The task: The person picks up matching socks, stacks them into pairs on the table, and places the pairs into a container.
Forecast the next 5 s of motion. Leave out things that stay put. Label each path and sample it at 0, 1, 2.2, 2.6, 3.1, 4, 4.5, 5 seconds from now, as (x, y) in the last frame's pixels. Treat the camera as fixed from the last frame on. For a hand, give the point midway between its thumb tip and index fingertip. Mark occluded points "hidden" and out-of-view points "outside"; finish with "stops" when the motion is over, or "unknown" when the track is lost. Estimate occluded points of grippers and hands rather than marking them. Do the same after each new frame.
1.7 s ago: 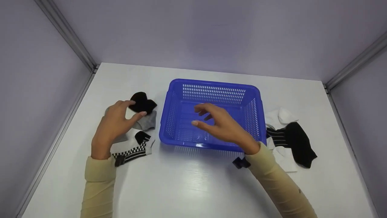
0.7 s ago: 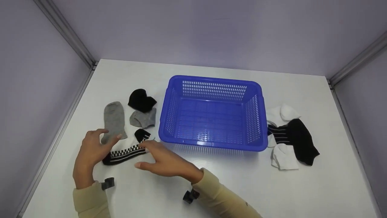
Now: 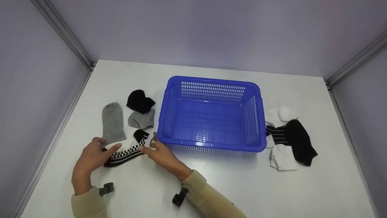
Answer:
white and black checkered sock: (128, 150) (129, 162) (162, 162) (181, 166) (203, 167) (207, 168) (208, 164) (207, 165)
left hand: (114, 142) (125, 152) (158, 152) (173, 159) (189, 159) stops
right hand: (148, 140) (140, 153) (180, 160) (201, 164) (222, 162) (226, 161) (230, 163) (232, 166)

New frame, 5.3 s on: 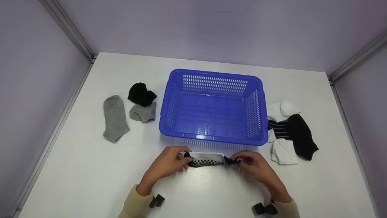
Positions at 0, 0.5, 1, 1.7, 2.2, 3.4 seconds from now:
left hand: (193, 156) (194, 159) (195, 161) (193, 159) (192, 158) (226, 165)
right hand: (234, 160) (236, 161) (231, 163) (233, 159) (233, 159) (251, 155)

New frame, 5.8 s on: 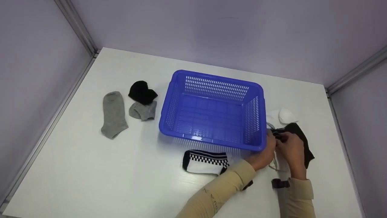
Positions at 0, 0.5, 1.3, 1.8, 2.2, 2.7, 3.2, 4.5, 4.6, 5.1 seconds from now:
black pinstriped sock with white toe and heel: (279, 133) (284, 129) (301, 121) (293, 131) (260, 145) (243, 162) (233, 171) (212, 164) stops
left hand: (262, 137) (284, 134) (298, 121) (287, 129) (256, 136) (238, 153) (224, 160) (195, 154) stops
right hand: (277, 136) (289, 131) (307, 119) (292, 125) (264, 140) (243, 155) (234, 167) (231, 157) (231, 159) (228, 164)

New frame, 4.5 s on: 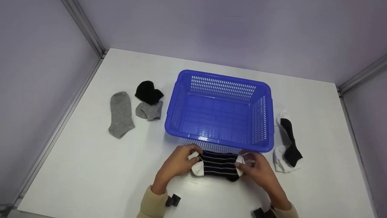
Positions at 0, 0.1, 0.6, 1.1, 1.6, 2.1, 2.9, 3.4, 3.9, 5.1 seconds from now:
left hand: (201, 154) (201, 153) (199, 152) (205, 153) (216, 149) (216, 150) (206, 150) (202, 151) (194, 153) (197, 153)
right hand: (238, 157) (238, 159) (234, 165) (225, 166) (222, 156) (225, 159) (234, 159) stops

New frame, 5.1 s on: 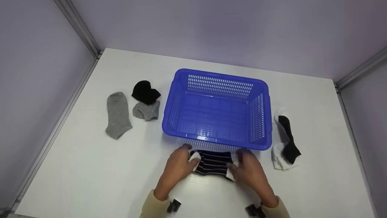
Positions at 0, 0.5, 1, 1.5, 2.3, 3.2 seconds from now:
black pinstriped sock with white toe and heel: (213, 164) (213, 164) (213, 164) (217, 165) (224, 132) (227, 93)
left hand: (195, 153) (196, 155) (195, 153) (199, 154) (206, 123) (213, 82)
right hand: (232, 160) (231, 156) (232, 164) (236, 156) (247, 123) (246, 86)

